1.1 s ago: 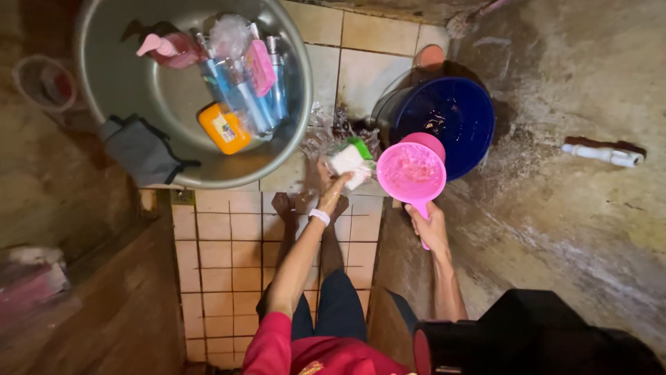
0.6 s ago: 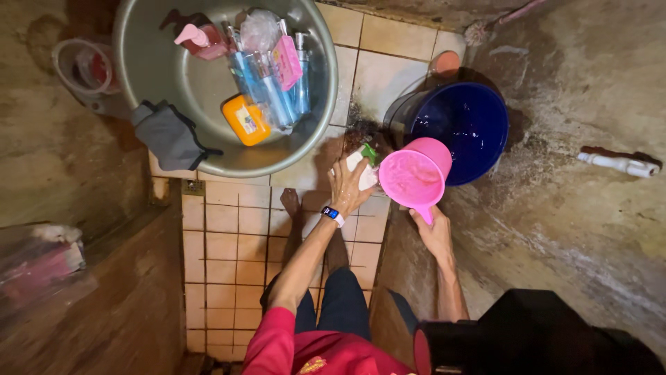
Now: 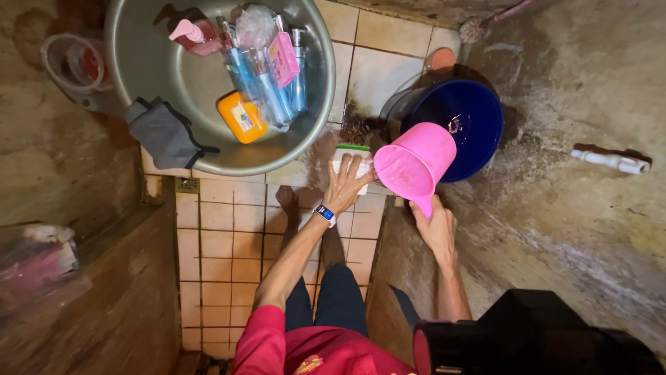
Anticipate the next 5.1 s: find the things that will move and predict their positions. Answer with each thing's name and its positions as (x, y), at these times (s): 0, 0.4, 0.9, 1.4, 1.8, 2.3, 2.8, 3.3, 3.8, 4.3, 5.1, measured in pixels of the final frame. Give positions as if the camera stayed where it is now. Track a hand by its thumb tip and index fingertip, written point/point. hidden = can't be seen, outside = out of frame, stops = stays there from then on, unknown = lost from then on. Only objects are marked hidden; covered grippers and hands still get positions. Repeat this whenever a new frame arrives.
pink plastic water dipper: (414, 162) (420, 164) (424, 165) (429, 161) (423, 155) (418, 155) (408, 158) (450, 147) (451, 142) (431, 129) (445, 136)
white box with green lid: (352, 167) (353, 170) (359, 163) (361, 169) (365, 173) (364, 165) (354, 160) (319, 178) (350, 182) (340, 162) (355, 174)
left hand: (358, 191)/(373, 173) (345, 168)/(337, 160) (340, 160)/(359, 158) (340, 164)/(357, 164) (344, 166)/(362, 164) (367, 187)/(364, 155) (358, 187)/(372, 170) (341, 185)/(343, 171) (359, 191)/(347, 161) (359, 173)/(366, 152) (342, 169)/(345, 176)
right hand: (414, 202)/(422, 195) (417, 203)/(424, 194) (418, 206)/(428, 202) (423, 202)/(433, 197) (419, 200)/(431, 201) (416, 199)/(427, 198) (406, 202)/(418, 204) (434, 185)/(446, 184) (441, 156)/(457, 152) (422, 152)/(435, 144) (403, 171)/(407, 169)

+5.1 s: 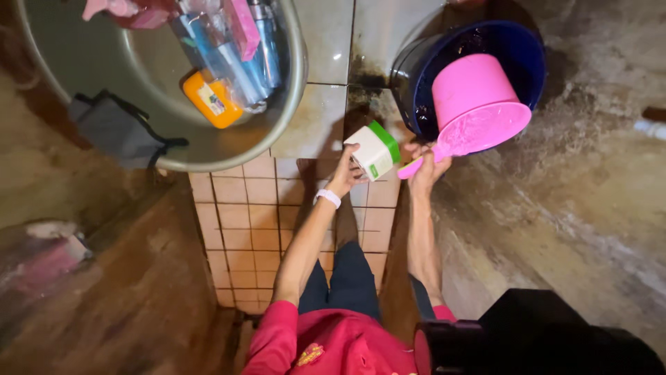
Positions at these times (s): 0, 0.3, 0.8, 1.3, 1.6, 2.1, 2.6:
pink plastic water dipper: (479, 105) (476, 122) (399, 154) (361, 186) (350, 191) (420, 169) (438, 114)
white box with green lid: (371, 150) (364, 139) (351, 136) (281, 179) (286, 176) (320, 173) (341, 166)
left hand: (357, 145)/(362, 151) (342, 144)/(361, 146) (332, 146)/(361, 146) (261, 178)/(278, 179) (265, 177)/(283, 177) (300, 170)/(313, 171) (327, 189)/(319, 152)
right hand: (426, 147)/(431, 146) (411, 155)/(424, 149) (383, 190)/(394, 182) (358, 217)/(367, 207) (349, 220)/(358, 209) (390, 199)/(399, 195) (428, 146)/(443, 138)

